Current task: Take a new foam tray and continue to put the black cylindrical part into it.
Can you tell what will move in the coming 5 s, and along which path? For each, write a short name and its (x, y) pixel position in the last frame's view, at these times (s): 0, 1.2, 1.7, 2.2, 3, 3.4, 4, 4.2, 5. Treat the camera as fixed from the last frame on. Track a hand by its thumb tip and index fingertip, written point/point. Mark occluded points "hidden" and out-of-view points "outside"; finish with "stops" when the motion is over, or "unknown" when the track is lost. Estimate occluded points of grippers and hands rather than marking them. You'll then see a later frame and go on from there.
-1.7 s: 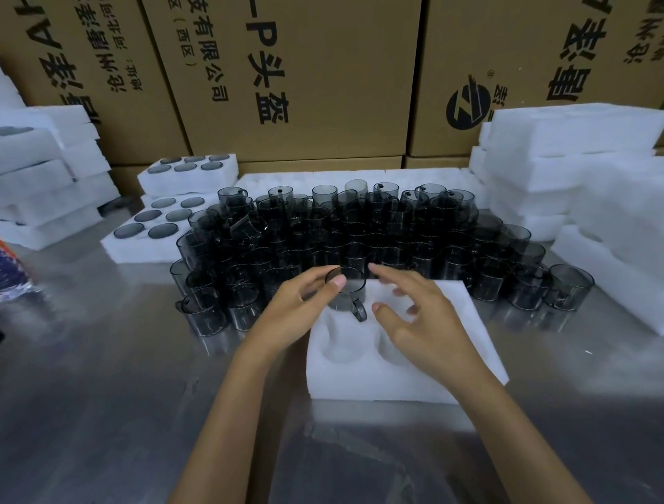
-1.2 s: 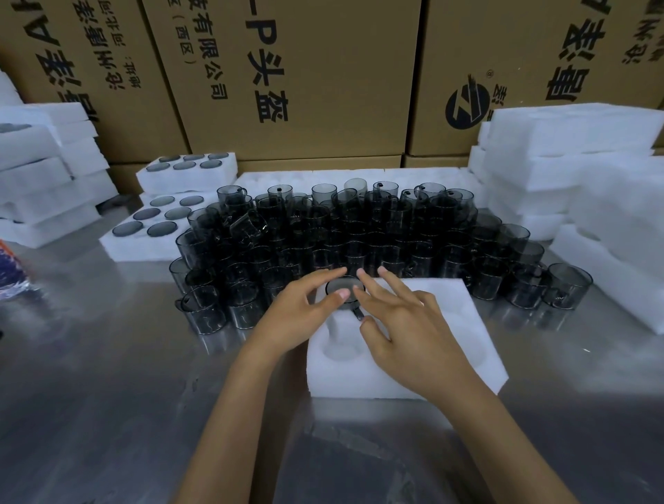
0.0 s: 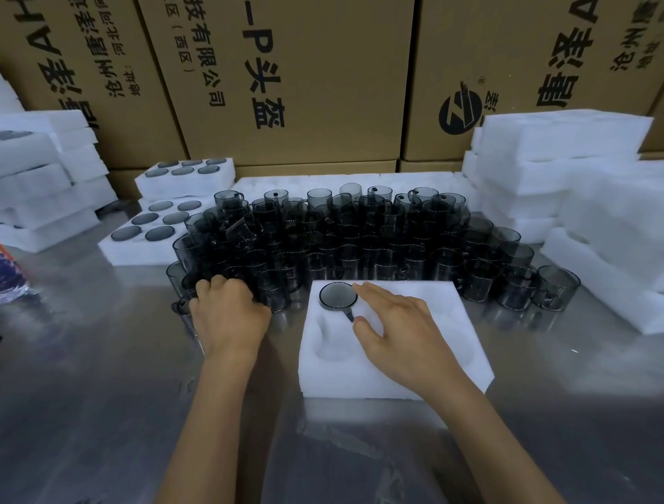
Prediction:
smoky black glass cup: (237, 301) (372, 266) (374, 264) (386, 284) (385, 289) (386, 297) stops
smoky black glass cup: (273, 291) (273, 291) (273, 291) (273, 291) (273, 291) (273, 291) (284, 290) (284, 290) (381, 268)
left hand: (245, 307)/(246, 306) (360, 287)/(361, 255) (374, 287)/(361, 241) (372, 298)/(369, 252) (372, 296)/(368, 263) (369, 301)/(370, 275) (285, 297)/(279, 282) (291, 300)/(280, 296) (354, 289)/(372, 239)
right hand: (360, 313)/(353, 277) (385, 290)/(385, 294) (388, 287)/(386, 291) (408, 292)/(403, 299) (401, 298)/(401, 269) (395, 306)/(392, 279) (413, 292)/(411, 273) (415, 292)/(414, 272) (390, 286)/(386, 264)

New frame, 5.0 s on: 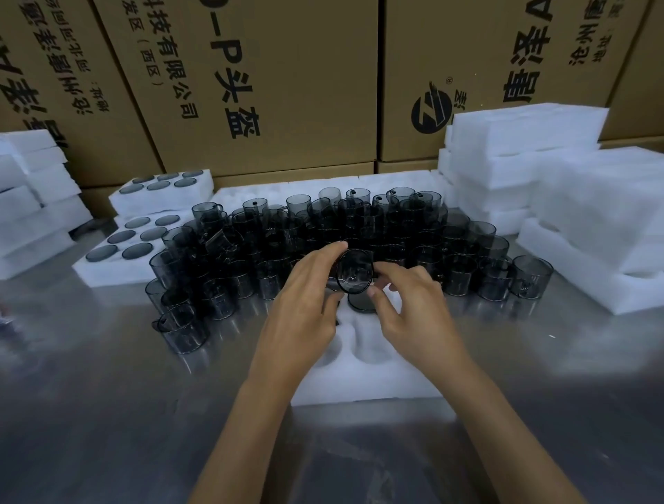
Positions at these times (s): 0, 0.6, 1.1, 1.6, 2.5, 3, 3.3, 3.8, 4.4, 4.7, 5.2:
smoky black glass cup: (355, 271) (357, 269) (395, 270) (417, 286) (416, 288) (418, 289) (418, 290) (415, 294) stops
smoky black glass cup: (458, 276) (458, 276) (458, 276) (458, 276) (458, 276) (458, 276) (458, 276) (458, 276) (477, 287) (470, 286) (384, 263)
left hand: (335, 293)/(347, 243) (345, 293)/(346, 241) (378, 299)/(383, 244) (399, 320)/(412, 266) (414, 321)/(405, 267) (411, 322)/(405, 270) (411, 325)/(411, 279) (409, 325)/(405, 290) (404, 322)/(403, 287) (402, 321)/(402, 288) (374, 296)/(357, 242)
right hand: (370, 287)/(365, 266) (382, 280)/(380, 273) (413, 273)/(418, 281) (428, 294)/(441, 299) (422, 302)/(435, 302) (429, 286)/(419, 262) (438, 284)/(420, 271) (431, 290)/(414, 278) (462, 290)/(461, 278) (454, 291)/(468, 291) (375, 291)/(403, 231)

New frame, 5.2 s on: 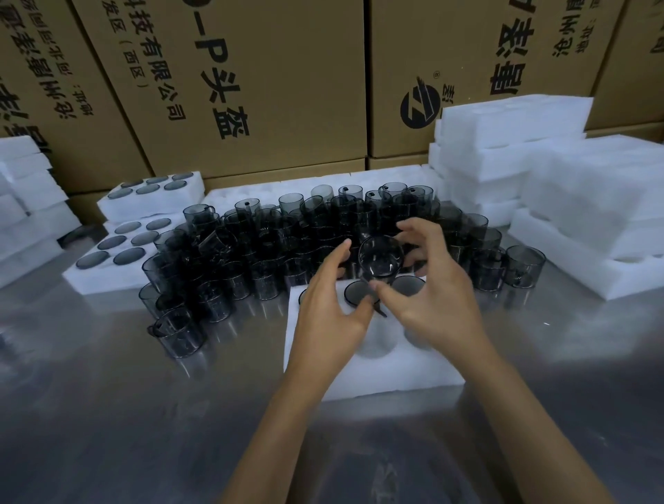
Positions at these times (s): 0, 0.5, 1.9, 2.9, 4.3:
smoky black glass cup: (380, 258) (355, 258) (311, 336) (322, 345) (322, 345)
smoky black glass cup: (179, 335) (179, 335) (179, 335) (175, 322) (349, 269)
left hand: (371, 291)/(352, 238) (353, 285)/(340, 242) (301, 300)/(298, 299) (205, 319)/(169, 294) (366, 294)/(338, 234)
right hand: (371, 286)/(397, 225) (360, 286)/(377, 224) (309, 336)/(304, 305) (333, 303)/(328, 310) (351, 301)/(352, 252)

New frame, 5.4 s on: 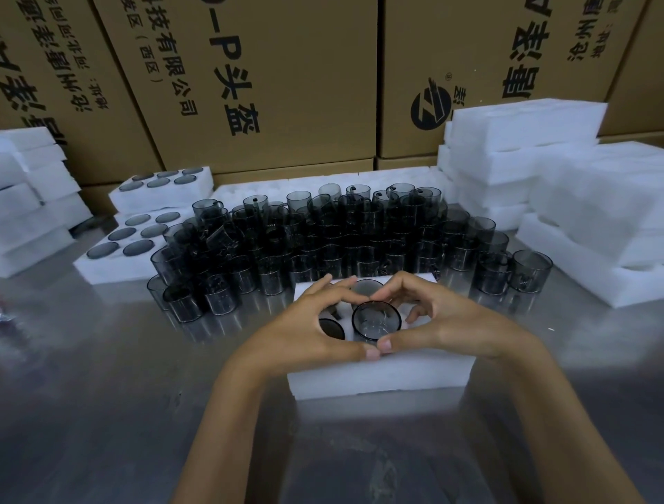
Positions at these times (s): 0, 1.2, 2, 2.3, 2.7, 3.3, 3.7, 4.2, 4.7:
smoky black glass cup: (460, 255) (460, 255) (451, 257) (457, 234) (351, 267) (364, 270) (379, 267) (432, 305) (433, 323)
left hand: (378, 355)/(378, 303) (361, 329)/(357, 273) (360, 317)/(353, 284) (358, 305)/(351, 276) (360, 286)/(344, 247) (340, 286)/(325, 236) (351, 282)/(351, 252) (350, 285)/(353, 258) (351, 290)/(357, 267)
right hand: (378, 343)/(371, 305) (378, 355)/(362, 313) (445, 268)/(431, 259) (451, 246)/(446, 233) (356, 278)/(366, 249) (352, 299)/(376, 256) (352, 288)/(381, 240) (425, 327)/(422, 286) (429, 356)/(427, 311)

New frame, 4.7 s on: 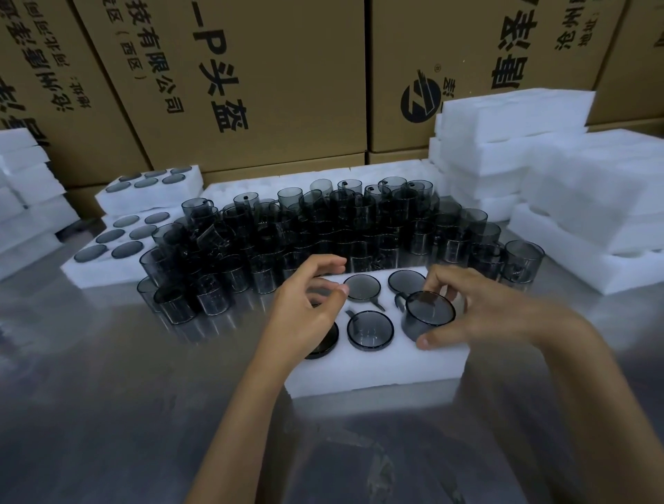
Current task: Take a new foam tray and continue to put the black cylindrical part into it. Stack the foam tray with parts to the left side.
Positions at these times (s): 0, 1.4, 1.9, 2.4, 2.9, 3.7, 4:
white six-slot foam tray: (373, 333) (373, 333) (373, 333) (370, 331) (332, 264) (250, 145) (256, 173)
smoky black glass cup: (317, 293) (317, 293) (317, 293) (317, 293) (293, 209) (274, 92) (286, 120)
smoky black glass cup: (361, 288) (361, 288) (361, 288) (361, 288) (344, 221) (294, 135) (295, 153)
smoky black glass cup: (407, 283) (407, 283) (407, 283) (407, 283) (389, 234) (307, 183) (299, 193)
smoky black glass cup: (321, 338) (321, 338) (321, 338) (321, 338) (279, 243) (206, 79) (227, 116)
smoky black glass cup: (369, 329) (369, 329) (369, 329) (369, 329) (338, 258) (225, 128) (230, 151)
smoky black glass cup: (427, 316) (424, 322) (424, 322) (424, 322) (397, 271) (244, 182) (234, 193)
smoky black glass cup: (485, 263) (492, 269) (477, 273) (475, 279) stops
left hand: (344, 286)/(349, 262) (341, 288)/(348, 269) (336, 287)/(348, 273) (296, 281)/(289, 333) (239, 249)/(268, 245) (246, 196)/(214, 172) (233, 207)/(231, 198)
right hand: (423, 349)/(421, 304) (485, 281)/(495, 263) (467, 288)/(469, 269) (428, 278)/(445, 317) (408, 256)/(385, 247) (345, 191)/(335, 192) (332, 191)/(317, 196)

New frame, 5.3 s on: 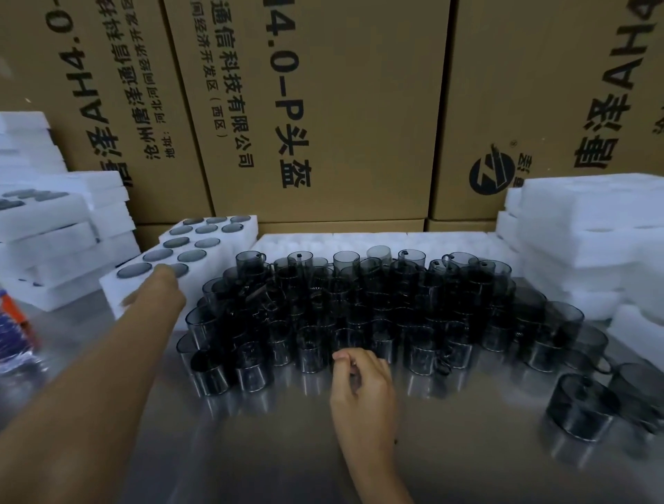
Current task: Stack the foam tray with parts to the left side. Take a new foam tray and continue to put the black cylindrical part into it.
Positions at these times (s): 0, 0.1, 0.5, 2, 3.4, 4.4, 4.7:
smoky black glass cup: hidden hidden (134, 271) (128, 285) stops
white six-slot foam tray: (602, 202) (602, 202) (602, 202) (657, 223) (452, 466) (467, 487) (467, 487)
smoky black glass cup: hidden hidden hidden hidden hidden (446, 348) (426, 384)
right hand: (342, 358)/(326, 354) (341, 358)/(325, 357) (350, 365)/(334, 366) outside (540, 410)/(524, 405) (432, 380)/(448, 318) (425, 416)/(415, 349)

